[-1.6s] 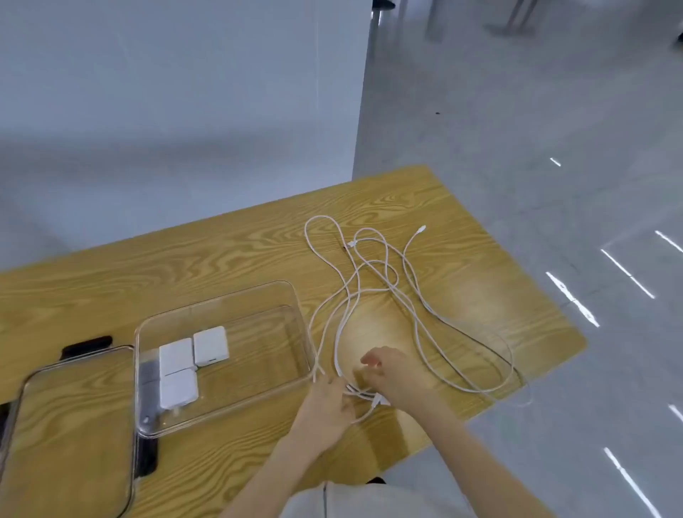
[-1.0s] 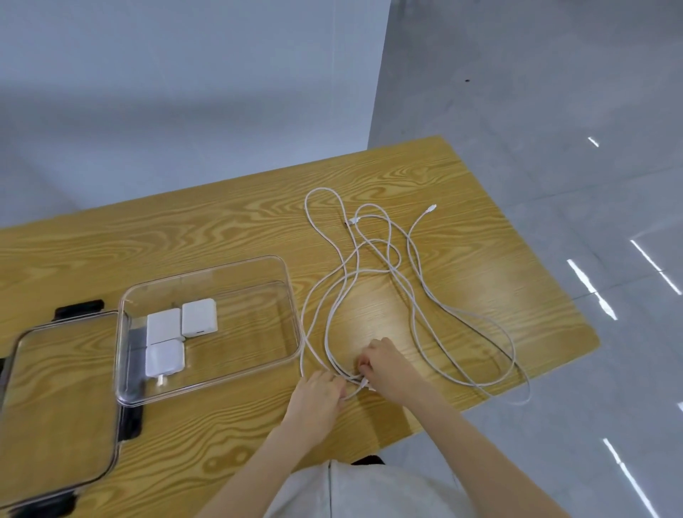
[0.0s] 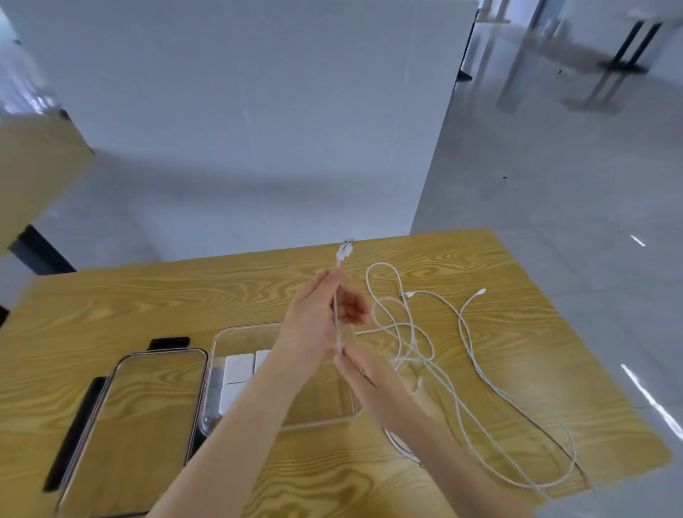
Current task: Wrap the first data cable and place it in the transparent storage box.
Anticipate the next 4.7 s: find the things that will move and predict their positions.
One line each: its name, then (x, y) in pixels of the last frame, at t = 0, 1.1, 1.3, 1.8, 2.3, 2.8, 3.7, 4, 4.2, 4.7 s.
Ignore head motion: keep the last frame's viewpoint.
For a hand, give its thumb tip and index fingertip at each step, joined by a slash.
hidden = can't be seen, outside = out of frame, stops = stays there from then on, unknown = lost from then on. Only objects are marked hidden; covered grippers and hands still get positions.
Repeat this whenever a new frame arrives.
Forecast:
white data cable: (368, 331) (336, 340) (320, 358) (315, 357) (260, 302) (251, 327) (246, 304) (257, 313) (276, 329) (251, 327)
left hand: (343, 269)/(348, 286) (218, 327)/(250, 342) (227, 316)/(257, 321) (246, 318)/(286, 332) (236, 309)/(269, 323) (216, 271)/(256, 273) (222, 281)/(259, 280) (230, 283)/(266, 292) (248, 313)/(289, 329) (231, 307)/(265, 314)
right hand: (338, 350)/(322, 366) (255, 308)/(240, 336) (213, 353)/(215, 375) (283, 352)/(281, 374) (252, 298)/(251, 331) (252, 375)/(264, 387) (234, 329)/(233, 335) (251, 362)/(255, 375) (271, 339)/(271, 350) (233, 315)/(247, 335)

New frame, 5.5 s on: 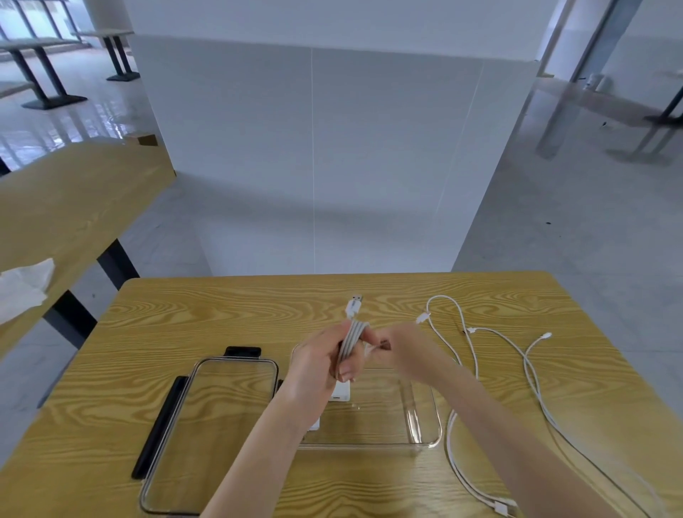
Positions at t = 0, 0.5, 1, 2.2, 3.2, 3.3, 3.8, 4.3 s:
white data cable: (352, 337) (343, 352) (352, 353) (346, 349) (374, 359) (381, 364) (360, 357) (361, 357)
left hand: (345, 320)/(375, 349) (339, 339)/(344, 370) (349, 337)/(351, 358) (333, 337)/(342, 362) (358, 340)/(367, 366) (368, 345)/(379, 369) (346, 342)/(352, 369) (343, 338)/(354, 364)
right hand: (362, 353)/(383, 366) (348, 353)/(335, 349) (356, 342)/(371, 364) (357, 329)/(386, 359) (360, 333)/(351, 340) (360, 329)/(358, 331) (384, 310)/(379, 299) (357, 339)/(356, 334)

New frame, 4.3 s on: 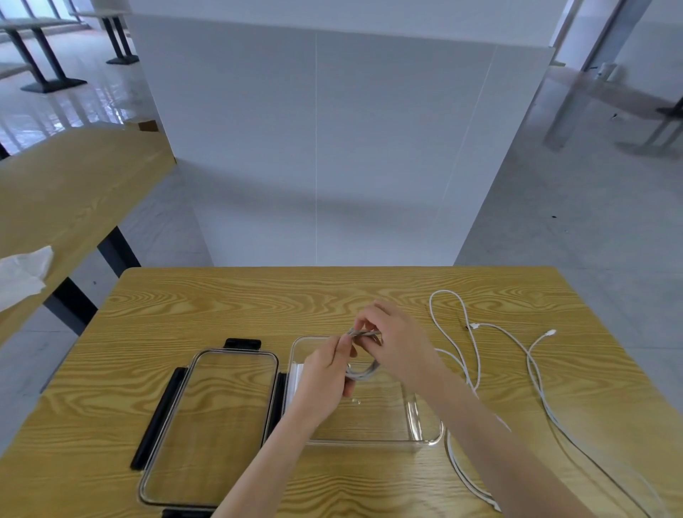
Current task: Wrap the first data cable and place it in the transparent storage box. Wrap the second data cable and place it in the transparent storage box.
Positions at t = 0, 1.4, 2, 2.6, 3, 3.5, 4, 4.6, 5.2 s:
white data cable: (363, 355) (377, 390) (390, 378) (391, 376) (391, 378) stops
white data cable: (468, 365) (468, 365) (468, 365) (468, 365) (468, 365) (515, 357) (622, 324) outside (423, 277)
left hand: (344, 334)/(356, 361) (373, 372)/(371, 398) (375, 372)/(380, 373) (373, 374)/(377, 377) (375, 382)/(373, 378) (444, 397)/(450, 395) (473, 391)/(478, 405) (472, 331)/(488, 351) (358, 285)/(379, 292)
right hand: (359, 336)/(358, 331) (373, 361)/(372, 350) (412, 384)/(409, 366) (402, 405)/(401, 368) (403, 398)/(395, 369) (452, 429)/(461, 435) (465, 401)/(468, 402) (485, 354)/(472, 356) (369, 360)/(365, 347)

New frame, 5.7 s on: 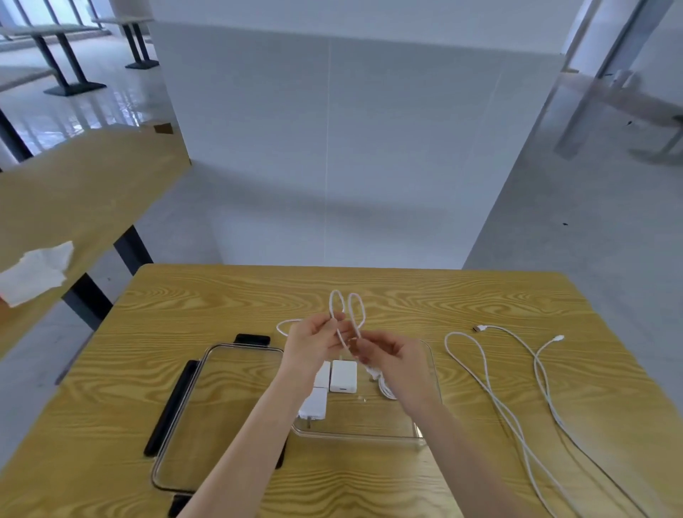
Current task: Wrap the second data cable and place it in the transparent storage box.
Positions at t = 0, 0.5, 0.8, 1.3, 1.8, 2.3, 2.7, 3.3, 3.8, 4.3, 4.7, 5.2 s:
white data cable: (344, 318) (348, 317) (357, 315) (337, 272) (358, 291) (323, 322) (323, 319) (309, 331) (329, 294) (371, 299) (342, 312) (327, 320)
left hand: (336, 321)/(350, 318) (339, 302)/(360, 298) (356, 313)/(373, 321) (340, 244)/(358, 244) (366, 281)/(382, 298) (319, 252)/(335, 259) (334, 275)/(343, 294) (310, 278)/(306, 306) (325, 291)/(328, 320) (348, 280)/(340, 305) (297, 247)/(302, 254) (332, 284)/(338, 310)
right hand: (356, 342)/(349, 336) (387, 391)/(386, 401) (382, 309)/(385, 294) (327, 346)/(315, 358) (341, 290)/(341, 297) (326, 333)/(312, 345) (328, 306)/(326, 317) (309, 303)/(310, 295) (330, 292)/(323, 298) (358, 269)/(364, 293) (345, 313)/(339, 314) (337, 329)/(324, 331)

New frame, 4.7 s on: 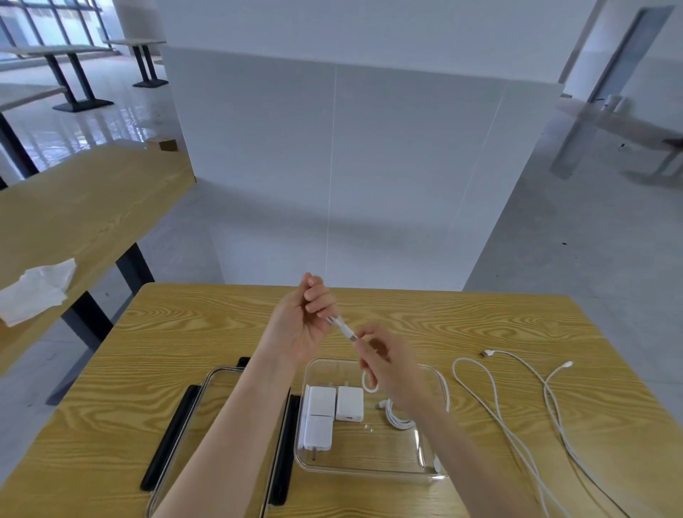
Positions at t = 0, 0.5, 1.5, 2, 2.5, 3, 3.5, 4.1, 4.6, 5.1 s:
white data cable: (352, 340) (337, 348) (376, 355) (355, 342) (333, 331) (327, 346) (352, 359) (349, 339) (337, 329) (360, 354)
left hand: (308, 274)/(315, 283) (342, 311)/(349, 339) (371, 348)/(363, 369) (330, 279)/(334, 289) (301, 288)/(310, 292) (304, 298)/(312, 301) (364, 330)/(368, 357) (324, 280)/(332, 295) (347, 320)/(345, 344) (349, 320)/(338, 352)
right hand: (355, 342)/(350, 343) (348, 360)/(335, 361) (382, 343)/(375, 334) (353, 342)/(341, 363) (334, 368)/(356, 391) (337, 387)/(337, 403) (359, 349)/(359, 347) (347, 355)/(341, 367) (356, 361)/(347, 370) (362, 324)/(359, 341)

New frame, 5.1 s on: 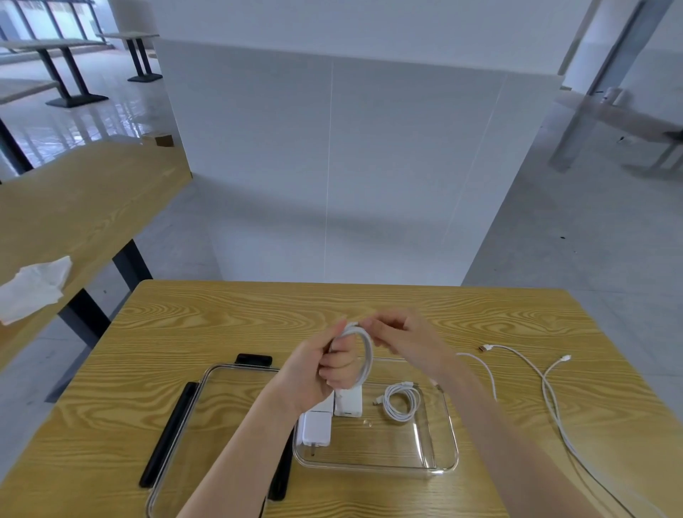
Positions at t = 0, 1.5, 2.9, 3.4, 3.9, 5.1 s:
white data cable: (357, 350) (354, 343) (324, 326) (344, 332) (348, 335) (358, 367)
left hand: (346, 316)/(335, 349) (336, 327)/(335, 358) (304, 308)/(312, 330) (333, 332)/(348, 346) (341, 342)/(355, 361) (352, 369)/(354, 377)
right hand: (359, 320)/(357, 337) (380, 342)/(369, 346) (359, 360)/(356, 367) (367, 353)/(354, 363) (357, 351)/(351, 346) (363, 374)/(359, 371)

